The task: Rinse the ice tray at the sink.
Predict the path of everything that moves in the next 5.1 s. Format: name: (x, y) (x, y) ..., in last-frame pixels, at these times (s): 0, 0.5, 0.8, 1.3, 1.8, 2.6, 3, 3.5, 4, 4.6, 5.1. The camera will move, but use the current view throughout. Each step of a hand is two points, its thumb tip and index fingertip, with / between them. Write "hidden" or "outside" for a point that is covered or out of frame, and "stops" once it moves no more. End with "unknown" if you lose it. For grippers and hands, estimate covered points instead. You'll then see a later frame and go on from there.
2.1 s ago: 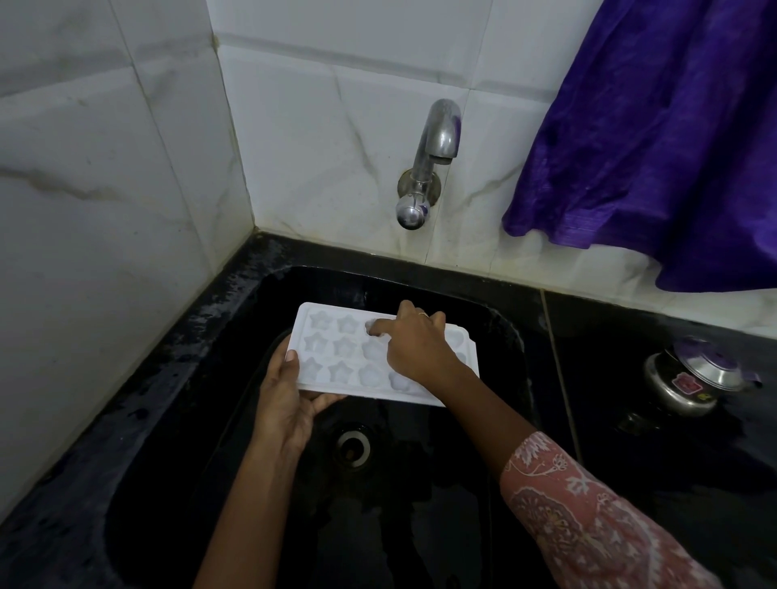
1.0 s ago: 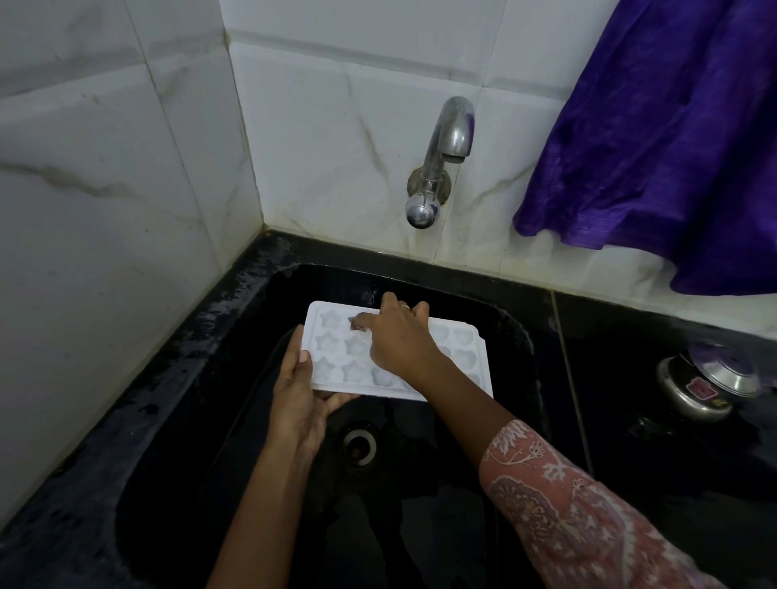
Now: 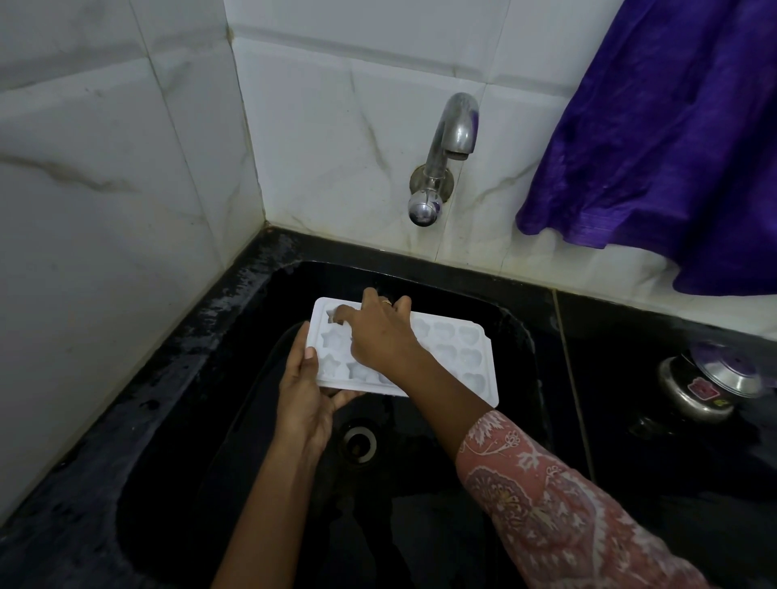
white plastic ice tray: (401, 351) (398, 356) (383, 360) (380, 361) (377, 359) (380, 357) (379, 354) (380, 351) (389, 351) (386, 347) (394, 351)
left hand: (314, 345)/(315, 321) (310, 350)/(311, 326) (297, 353)/(301, 330) (291, 352)/(298, 329) (290, 351)/(295, 329) (290, 349)/(295, 329) (289, 347)/(294, 325) (289, 344)/(294, 323) (295, 345)/(299, 322) (296, 340)/(298, 318) (305, 343)/(307, 322)
right hand: (354, 330)/(333, 304) (373, 331)/(344, 301) (475, 373)/(445, 346) (463, 377)/(445, 355) (469, 376)/(446, 353) (447, 365)/(419, 344) (455, 368)/(421, 344) (450, 359)/(423, 337) (435, 362)/(396, 341) (434, 356)/(394, 338) (412, 345)/(379, 332)

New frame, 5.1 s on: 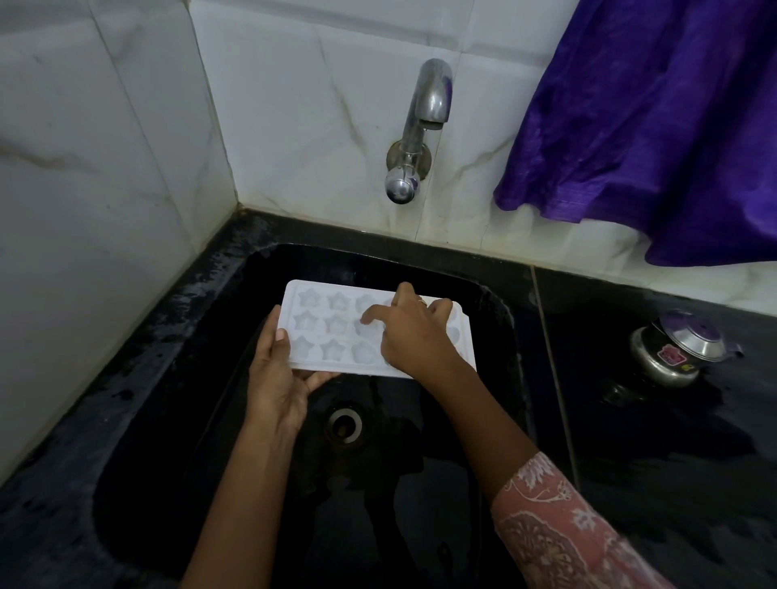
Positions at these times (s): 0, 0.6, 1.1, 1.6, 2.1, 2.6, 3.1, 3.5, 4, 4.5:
white plastic ice tray: (375, 330) (374, 331) (374, 333) (375, 331) (380, 333) (383, 335) (379, 332) (367, 331) (356, 336) (355, 333)
left hand: (283, 326)/(286, 304) (281, 329)/(284, 307) (282, 329)/(286, 306) (284, 327)/(287, 304) (289, 328)/(293, 305) (288, 333)/(291, 307) (285, 331)/(288, 306) (274, 331)/(279, 307) (263, 335)/(272, 310) (262, 330)/(271, 307)
right hand: (393, 324)/(360, 312) (390, 333)/(356, 315) (376, 328)/(344, 305) (359, 335)/(329, 313) (362, 335)/(330, 314) (325, 336)/(302, 313) (319, 334)/(297, 313) (419, 346)/(379, 316) (464, 372)/(427, 349) (464, 371)/(430, 344)

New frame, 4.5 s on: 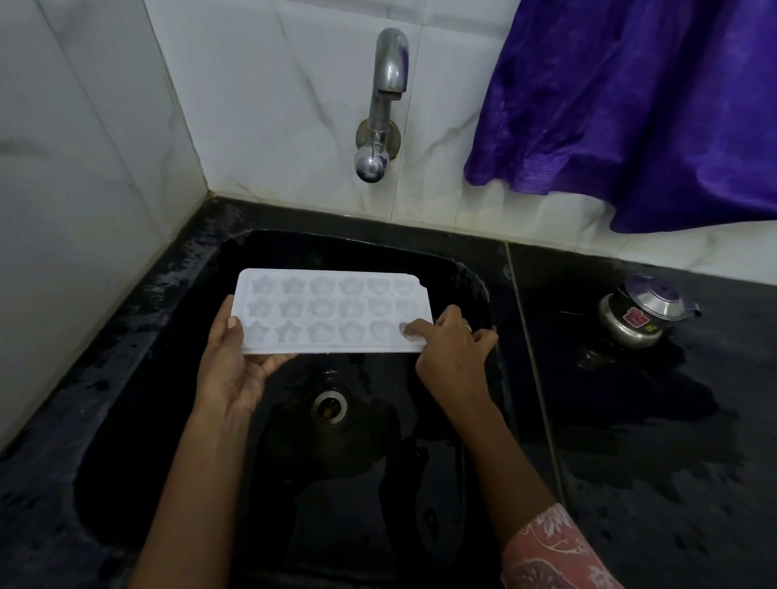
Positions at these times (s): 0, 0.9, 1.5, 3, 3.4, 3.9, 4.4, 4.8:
white plastic ice tray: (331, 312) (335, 315) (335, 314) (345, 315) stops
left hand: (237, 313)/(245, 290) (239, 316)/(245, 293) (240, 316)/(247, 295) (250, 317)/(258, 294) (251, 319)/(260, 296) stops
right hand: (439, 343)/(405, 319) (411, 352)/(375, 322) (411, 352)/(376, 324) (394, 346)/(356, 314) (366, 342)/(325, 323) (364, 341)/(327, 318) (358, 331)/(319, 308) (330, 344)/(295, 323)

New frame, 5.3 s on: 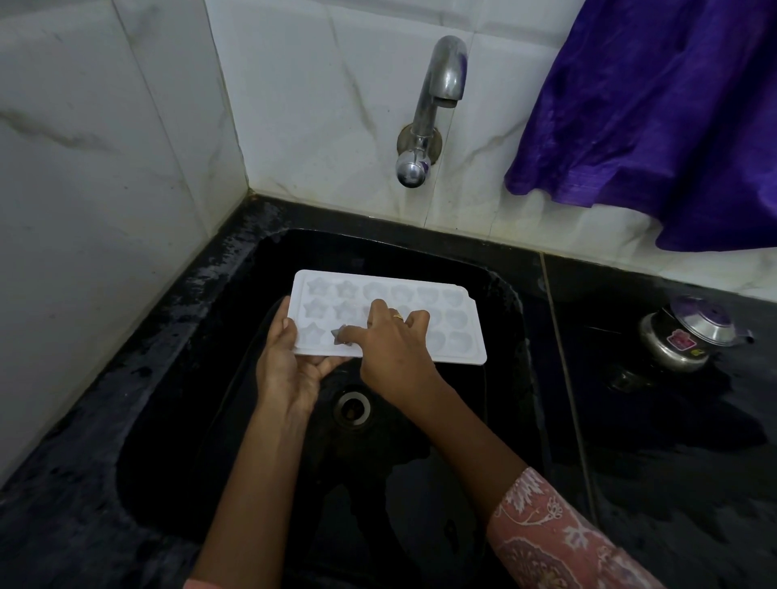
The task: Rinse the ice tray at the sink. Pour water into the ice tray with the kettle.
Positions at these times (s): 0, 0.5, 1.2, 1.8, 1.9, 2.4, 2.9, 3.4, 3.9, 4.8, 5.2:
white plastic ice tray: (386, 317) (385, 318) (390, 318) (390, 322) (392, 318) (398, 318) (426, 334) (539, 405) (647, 438) (656, 437) (656, 437)
left hand: (289, 320)/(301, 297) (289, 320)/(298, 296) (294, 319)/(301, 296) (297, 318)/(316, 302) (302, 317)/(318, 300) (307, 328)/(310, 312) (323, 326)/(315, 327) (454, 402)/(442, 368) (560, 421)/(548, 400) (672, 353)/(627, 314) (695, 339)/(675, 308)
right hand: (365, 347)/(332, 323) (335, 345)/(306, 317) (328, 344)/(304, 320) (476, 328)/(472, 324) (478, 329)/(474, 321) (487, 332)/(491, 318) (540, 351)/(544, 349) (651, 429)/(640, 398) (759, 461)/(737, 438) (758, 365)/(753, 352) (735, 336)/(727, 330)

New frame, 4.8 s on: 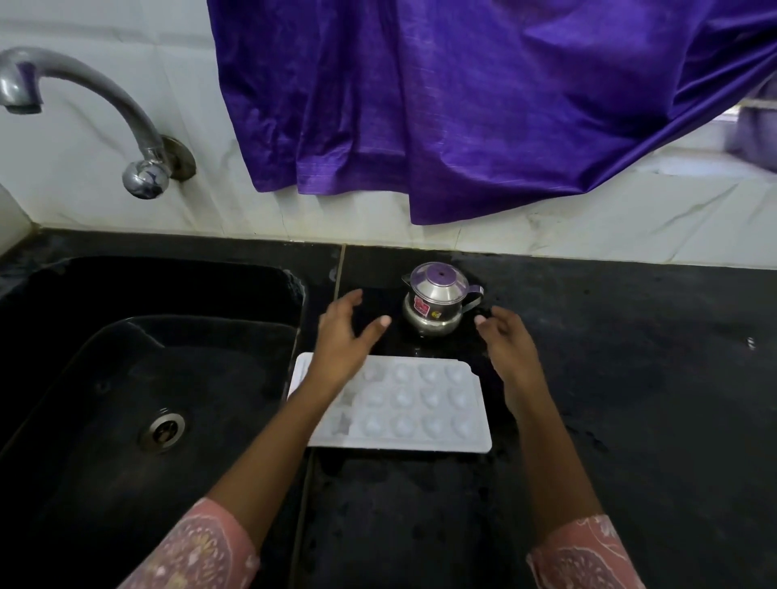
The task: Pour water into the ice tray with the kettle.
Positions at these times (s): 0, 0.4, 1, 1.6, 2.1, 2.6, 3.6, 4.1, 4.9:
small steel kettle with purple lid: (436, 300) (437, 297) (457, 309) (518, 354) (523, 367) (530, 373) (518, 369) (492, 368) (494, 368)
left hand: (390, 318)/(364, 289) (427, 302)/(419, 277) (443, 307)/(437, 279) (347, 393)/(317, 332) (341, 439)/(294, 347) (345, 442)/(297, 352) (348, 444)/(295, 353) stops
right hand: (474, 316)/(487, 306) (468, 293)/(461, 289) (506, 298)/(495, 302) (584, 327)/(570, 334) (574, 332)/(571, 343) (584, 335)/(577, 345) (573, 332)/(566, 342) (538, 328)/(537, 337) (541, 327)/(538, 335)

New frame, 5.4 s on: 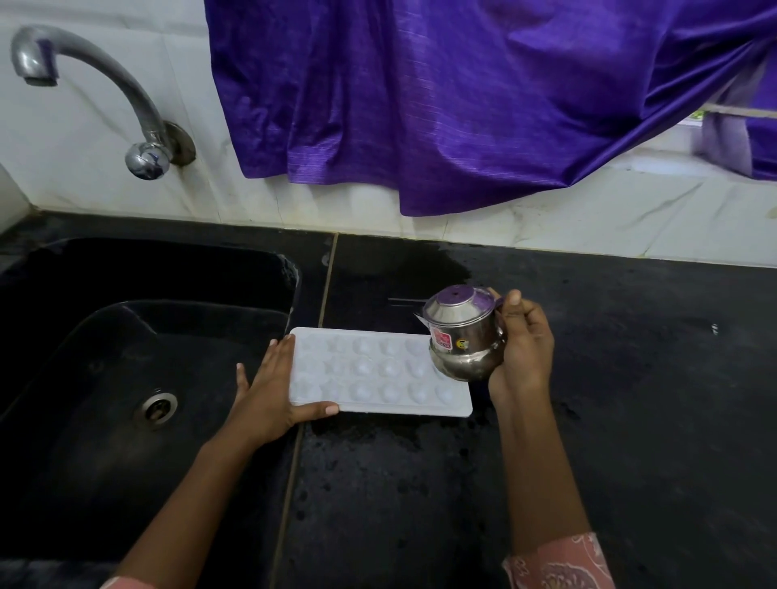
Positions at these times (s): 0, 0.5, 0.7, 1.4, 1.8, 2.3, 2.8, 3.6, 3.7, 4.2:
small steel kettle with purple lid: (463, 332) (451, 331) (452, 332) (450, 332) (429, 331) (420, 330) (421, 328) (397, 326) (393, 326) (390, 324)
right hand: (506, 293)/(500, 300) (487, 289)/(487, 297) (487, 290)/(488, 295) (491, 291)/(487, 298) (465, 289)/(462, 296) (452, 288)/(451, 294) (453, 284)/(453, 289) (430, 281)/(427, 287) (427, 280)/(424, 286) (421, 277)/(419, 283)

